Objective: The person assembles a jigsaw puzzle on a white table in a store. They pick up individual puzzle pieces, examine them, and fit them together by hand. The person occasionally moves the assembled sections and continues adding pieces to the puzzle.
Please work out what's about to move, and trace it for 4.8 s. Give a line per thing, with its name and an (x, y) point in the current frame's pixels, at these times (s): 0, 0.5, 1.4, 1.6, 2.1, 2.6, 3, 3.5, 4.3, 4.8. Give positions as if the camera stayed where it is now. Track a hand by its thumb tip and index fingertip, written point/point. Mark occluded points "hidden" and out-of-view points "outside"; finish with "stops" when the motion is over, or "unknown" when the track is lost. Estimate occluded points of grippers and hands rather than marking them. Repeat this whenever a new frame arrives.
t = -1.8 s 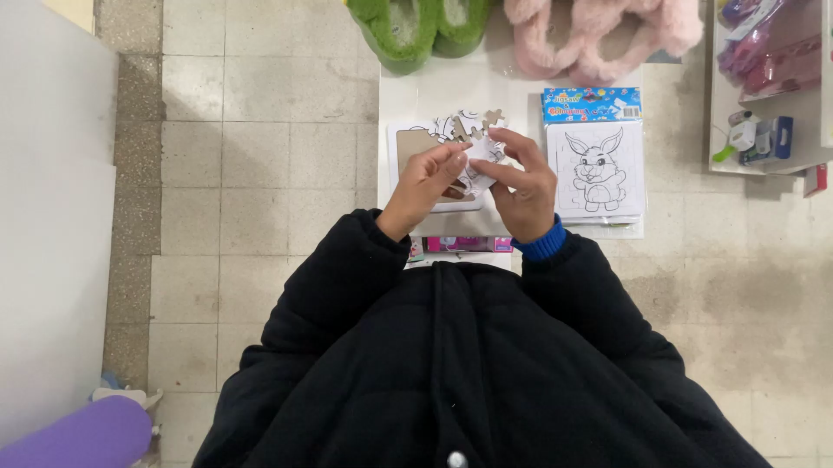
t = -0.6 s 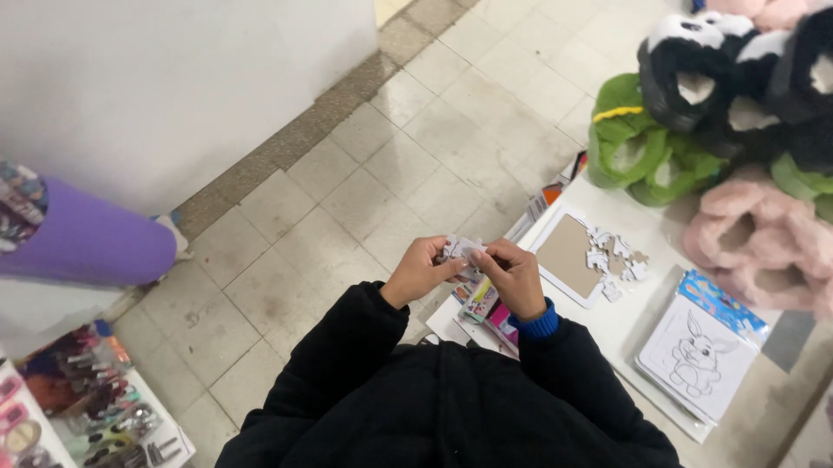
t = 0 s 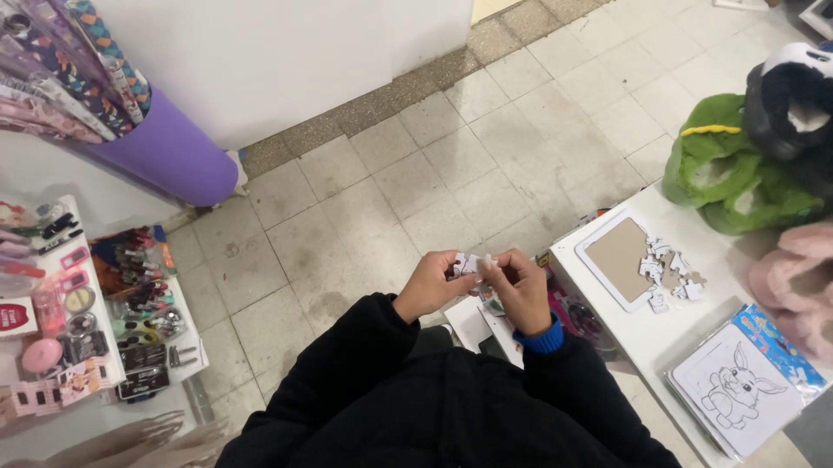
white jigsaw puzzle section: (469, 265) (468, 269) (438, 251) (442, 255) (451, 264) (459, 264) (471, 267) (457, 258) (465, 254) (457, 255)
left hand: (478, 279)/(472, 276) (471, 277)/(469, 280) (434, 253)/(437, 261) (437, 259)/(443, 262) (463, 270)/(457, 264) (461, 259)/(462, 265) (457, 249)/(466, 259) (438, 241)/(446, 245) (453, 258)/(453, 245) (442, 252)/(449, 235)
right hand: (486, 265)/(485, 269) (496, 266)/(489, 277) (459, 279)/(450, 269) (466, 268)/(460, 267) (464, 274)/(464, 275) (468, 272)/(465, 269) (479, 260)/(472, 259) (468, 268)/(466, 244) (476, 265)/(480, 254) (487, 266)/(480, 251)

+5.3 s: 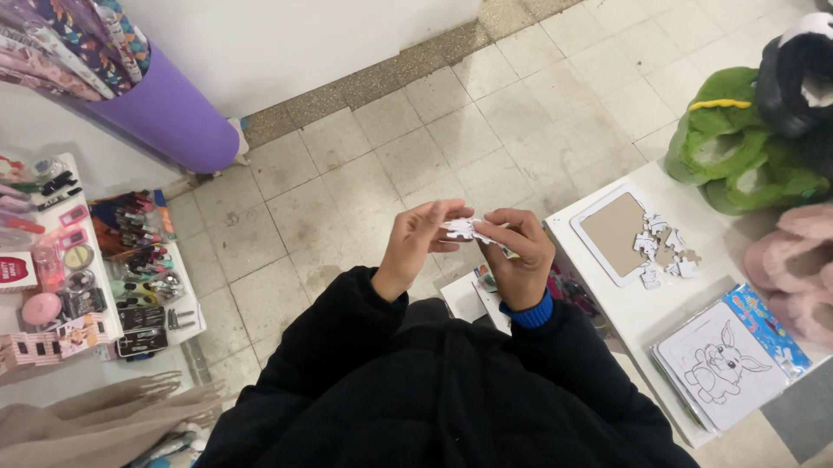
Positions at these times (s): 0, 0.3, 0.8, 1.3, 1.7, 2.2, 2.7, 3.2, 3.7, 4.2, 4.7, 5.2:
white jigsaw puzzle section: (462, 230) (471, 226) (473, 217) (453, 217) (450, 224) (462, 229) (476, 235) (481, 237) stops
left hand: (439, 204)/(462, 203) (458, 222)/(463, 203) (467, 221)/(470, 221) (442, 213)/(449, 214) (439, 219)/(446, 221) (453, 223)/(459, 227) (469, 237)/(475, 237) (472, 236)/(478, 235) (473, 238)/(475, 242) (473, 240)/(476, 243) (472, 241)/(475, 241) (479, 238)/(483, 242)
right hand: (481, 242)/(479, 223) (493, 239)/(474, 220) (485, 231)/(517, 188) (497, 232)/(544, 195) (496, 242)/(543, 207) (489, 245)/(531, 205) (482, 244)/(507, 206) (476, 251)/(500, 212) (475, 260)/(498, 214) (474, 261)/(492, 220) (473, 262)/(491, 220) (475, 257)/(496, 216)

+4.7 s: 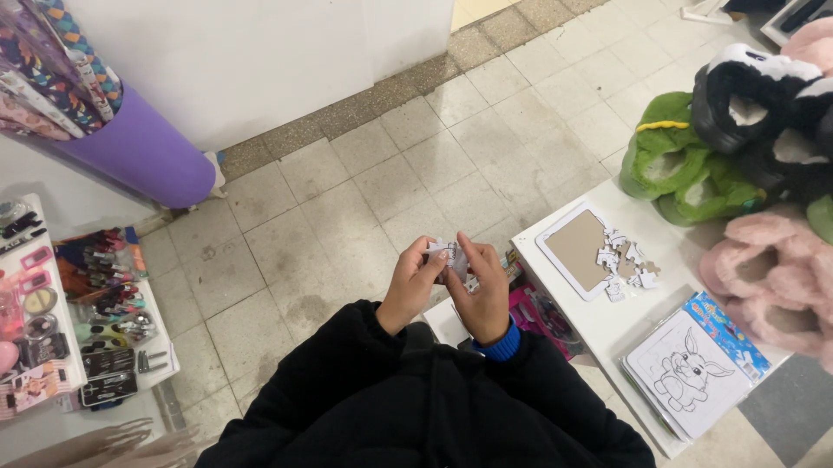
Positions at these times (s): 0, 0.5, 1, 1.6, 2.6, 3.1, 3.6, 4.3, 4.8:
white jigsaw puzzle section: (446, 255) (451, 252) (445, 245) (451, 241) (455, 238) (452, 234) (444, 230) (431, 235) (439, 240)
left hand: (444, 253)/(448, 253) (450, 250)/(455, 254) (448, 247)/(453, 246) (450, 238)/(454, 251) (457, 238)/(460, 238) (460, 246)/(457, 245) (458, 239)/(449, 242) (446, 241)/(440, 244) (439, 238)/(439, 239)
right hand: (446, 273)/(460, 232) (447, 269)/(465, 228) (451, 260)/(458, 227) (453, 257)/(458, 227) (456, 248)/(462, 228) (467, 237)/(468, 217) (461, 244)/(464, 221) (446, 252)/(449, 227) (454, 245)/(448, 248)

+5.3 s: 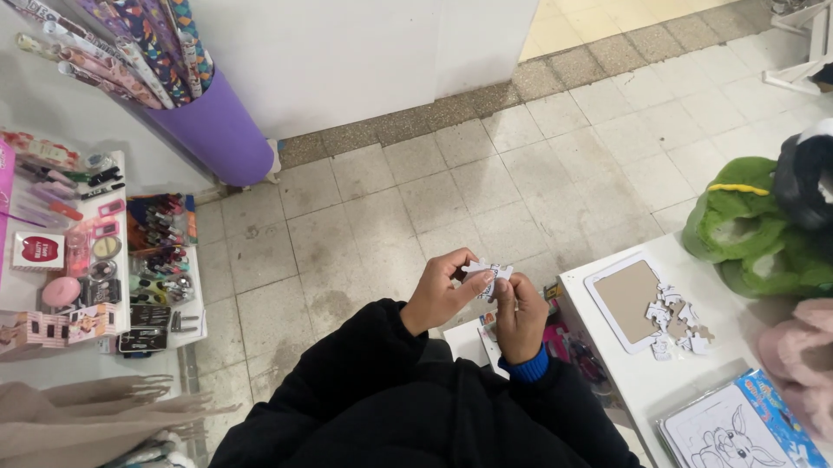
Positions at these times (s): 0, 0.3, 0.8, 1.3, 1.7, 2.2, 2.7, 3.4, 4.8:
white jigsaw puzzle section: (487, 274) (485, 274) (469, 262) (473, 272) (469, 278) (476, 263) (491, 260) (546, 255) (599, 282)
left hand: (491, 277)/(483, 279) (486, 274)/(483, 274) (460, 255)/(469, 247) (471, 270)/(470, 267) (478, 279)/(472, 276) (479, 253)/(475, 258) (498, 250)/(497, 255) (554, 247)/(548, 253) (605, 279)/(599, 281)
right hand: (501, 281)/(495, 288) (502, 280)/(502, 266) (490, 284)/(503, 257) (479, 284)/(491, 255) (478, 289)/(477, 281) (510, 277)/(504, 267) (509, 268)/(502, 265) (565, 265)/(559, 264) (608, 298)/(600, 301)

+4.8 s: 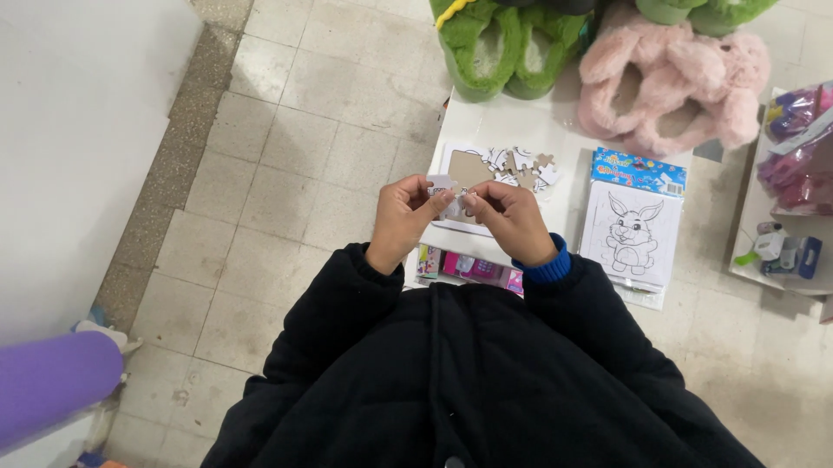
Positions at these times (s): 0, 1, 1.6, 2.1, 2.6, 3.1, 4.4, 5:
white jigsaw puzzle section: (448, 196) (329, 215) (369, 220) (399, 221) (411, 221) (412, 220) (417, 231) (337, 234)
white jigsaw piece: hidden (422, 199) (402, 223) (478, 194) hidden hidden hidden (474, 204)
left hand: (448, 194)/(447, 195) (337, 215)/(338, 210) (378, 226)/(384, 215) (405, 229)/(414, 221) (408, 237)/(408, 222) (406, 233)/(415, 228) (406, 233)/(417, 239) (327, 224)/(344, 235)
right hand: (467, 202)/(466, 205) (422, 199)/(422, 202) (405, 227)/(396, 200) (487, 181)/(487, 171) (433, 209)/(427, 207) (426, 221)/(424, 224) (431, 227)/(428, 230) (490, 188)/(485, 196)

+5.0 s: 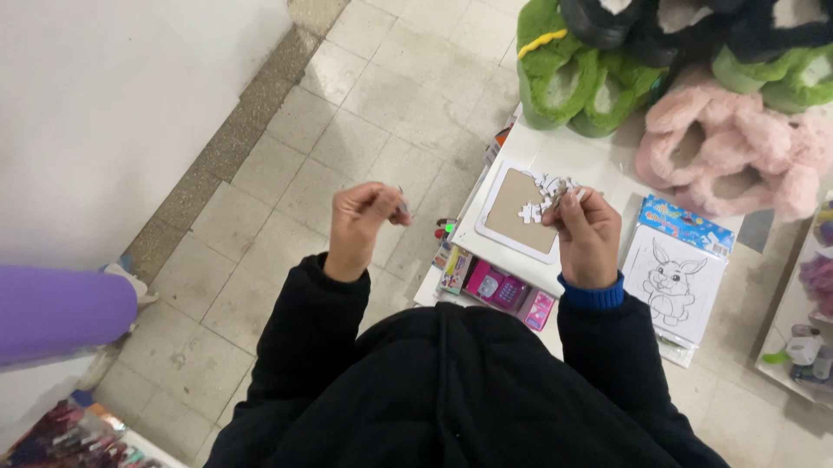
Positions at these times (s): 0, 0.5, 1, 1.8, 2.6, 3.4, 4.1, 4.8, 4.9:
white jigsaw puzzle section: (401, 205) (458, 201) (482, 212) (489, 231) (503, 221) (541, 220) (560, 256) (566, 260) (569, 259)
white jigsaw piece: (562, 195) (558, 213) (559, 206) (559, 206) hidden hidden hidden hidden hidden
left hand: (396, 193)/(406, 209) (451, 192)/(464, 199) (476, 208)/(477, 208) (486, 237)/(486, 233) (502, 215)/(500, 212) (532, 223)/(536, 216) (556, 256)/(553, 258) (563, 256)/(556, 260) (564, 254)/(555, 256)
right hand: (554, 199)/(547, 205) (534, 210)/(537, 193) (493, 221)/(487, 218) (506, 228)/(500, 232) (563, 222)/(565, 205) (551, 227)/(553, 219) (560, 262)/(555, 257) (563, 267)/(561, 261) (564, 266)/(563, 259)

